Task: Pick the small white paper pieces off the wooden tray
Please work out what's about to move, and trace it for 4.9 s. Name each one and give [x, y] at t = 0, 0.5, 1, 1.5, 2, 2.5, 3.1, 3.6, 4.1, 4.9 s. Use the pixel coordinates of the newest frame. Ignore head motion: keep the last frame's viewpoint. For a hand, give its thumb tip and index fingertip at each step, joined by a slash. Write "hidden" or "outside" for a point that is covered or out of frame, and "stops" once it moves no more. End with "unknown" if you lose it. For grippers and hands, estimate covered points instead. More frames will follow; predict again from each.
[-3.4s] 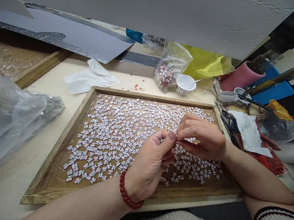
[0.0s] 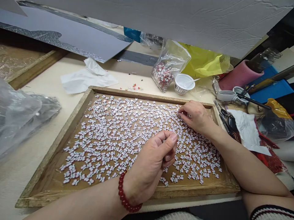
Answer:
left hand: [178, 133]/[172, 148] [178, 133]/[173, 148] [177, 133]/[174, 144] [172, 134]/[180, 138] [174, 132]/[178, 148] [179, 137]/[180, 140] [168, 130]/[175, 134] [171, 132]/[178, 132] [178, 136]/[179, 149] [177, 137]/[182, 148]
right hand: [180, 113]/[180, 115] [180, 113]/[179, 114] [178, 137]/[178, 136] [186, 108]/[186, 110] [184, 112]/[182, 114] [184, 111]/[184, 112] [174, 157]/[173, 147] [176, 142]/[174, 146] [185, 109]/[185, 111] [185, 110]/[185, 112]

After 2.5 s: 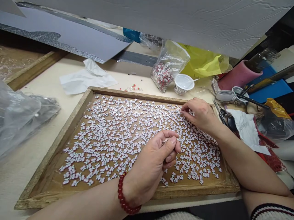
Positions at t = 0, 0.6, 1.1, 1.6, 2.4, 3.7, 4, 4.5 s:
bunch of small metal pins: hidden [164, 146] [166, 149] [166, 151] [167, 154] hidden hidden hidden
small white plastic glue cone: [187, 82] [187, 82] [187, 82] [187, 82] [187, 82] [184, 80] [197, 76] [199, 99]
left hand: [178, 137]/[179, 140] [167, 130]/[175, 134] [170, 132]/[178, 132] [178, 136]/[179, 150] [177, 137]/[182, 148] [183, 142]/[182, 152] stops
right hand: [184, 111]/[183, 112] [174, 157]/[173, 147] [175, 143]/[174, 147] [185, 109]/[185, 112] [184, 110]/[185, 112] [190, 80]/[189, 87] [194, 85]/[194, 85] [199, 93]/[187, 99]

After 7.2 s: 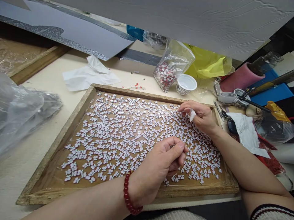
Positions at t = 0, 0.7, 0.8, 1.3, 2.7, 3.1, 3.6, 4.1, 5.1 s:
bunch of small metal pins: hidden hidden hidden hidden [173, 149] [173, 151] [173, 153] [173, 156] [172, 149]
small white plastic glue cone: [191, 114] [190, 115] [190, 115] [192, 114] [189, 84] stops
left hand: [187, 143]/[186, 154] [187, 142]/[187, 153] [187, 143]/[187, 153] [187, 143]/[187, 153] [193, 147]/[191, 150] [182, 136]/[178, 151] [184, 139]/[177, 145] [180, 136]/[181, 148] [189, 141]/[185, 156]
right hand: [184, 109]/[179, 112] [183, 110]/[178, 113] [183, 110]/[178, 113] [184, 108]/[179, 113] [190, 87]/[188, 91] [178, 155]/[180, 147] [178, 147]/[180, 147] [186, 144]/[185, 149] [187, 114]/[186, 116]

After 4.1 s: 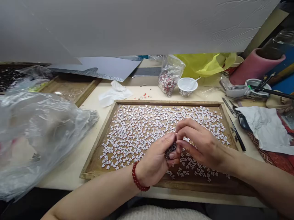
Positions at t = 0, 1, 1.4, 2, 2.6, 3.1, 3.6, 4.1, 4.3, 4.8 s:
bunch of small metal pins: [171, 150] [168, 143] hidden hidden [168, 146] [169, 148] [169, 147] [162, 138] [162, 139] [168, 146]
left hand: [177, 133]/[178, 143] [181, 136]/[180, 149] [183, 138]/[181, 150] [182, 137]/[174, 153] [184, 141]/[178, 154] [187, 146]/[181, 157] [185, 139]/[182, 154] [173, 128]/[174, 142] [173, 129]/[175, 141] [184, 138]/[183, 153]
right hand: [181, 140]/[181, 144] [187, 113]/[185, 115] [185, 115]/[184, 117] [186, 112]/[185, 114] [182, 111]/[181, 113] [179, 110]/[179, 113] [178, 111]/[179, 113] [174, 132]/[172, 132] [175, 136]/[174, 135] [176, 116]/[175, 118]

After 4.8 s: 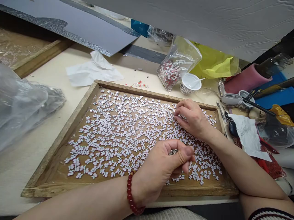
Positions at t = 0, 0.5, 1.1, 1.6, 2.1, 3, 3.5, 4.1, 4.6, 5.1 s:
bunch of small metal pins: [174, 152] [171, 148] [167, 143] [171, 147] [175, 151] [169, 141] hidden hidden [177, 160] [175, 158]
left hand: [197, 146]/[192, 161] [187, 138]/[191, 159] [182, 132]/[181, 145] [192, 145]/[195, 151] [194, 148]/[194, 152] [182, 136]/[183, 139] [179, 133]/[181, 139] [187, 143]/[189, 151] [187, 143]/[189, 155] [185, 141]/[188, 153]
right hand: [177, 115]/[176, 117] [175, 116]/[174, 117] [182, 137]/[183, 136] [178, 118]/[178, 121] [177, 117]/[177, 120] [182, 135]/[182, 135] [182, 126]/[184, 127] [181, 116]/[181, 119] stops

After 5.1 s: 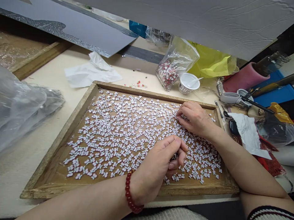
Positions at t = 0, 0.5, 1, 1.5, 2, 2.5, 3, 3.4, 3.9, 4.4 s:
bunch of small metal pins: [174, 157] [173, 157] [164, 147] [166, 146] [166, 138] [172, 152] hidden hidden hidden [172, 145]
left hand: [183, 139]/[187, 151] [184, 141]/[186, 152] [167, 127]/[175, 126] [170, 127]/[178, 130] [179, 131]/[179, 139] [178, 136]/[185, 138] [189, 138]/[187, 156] [190, 144]/[191, 147] [192, 143]/[188, 152] [191, 143]/[183, 144]
right hand: [179, 116]/[179, 118] [180, 115]/[179, 117] [171, 150]/[168, 143] [172, 143]/[176, 143] [178, 138]/[180, 137] [187, 109]/[187, 111] [183, 115]/[183, 116] [182, 115]/[183, 117] [182, 115]/[182, 116] [185, 138]/[185, 138]

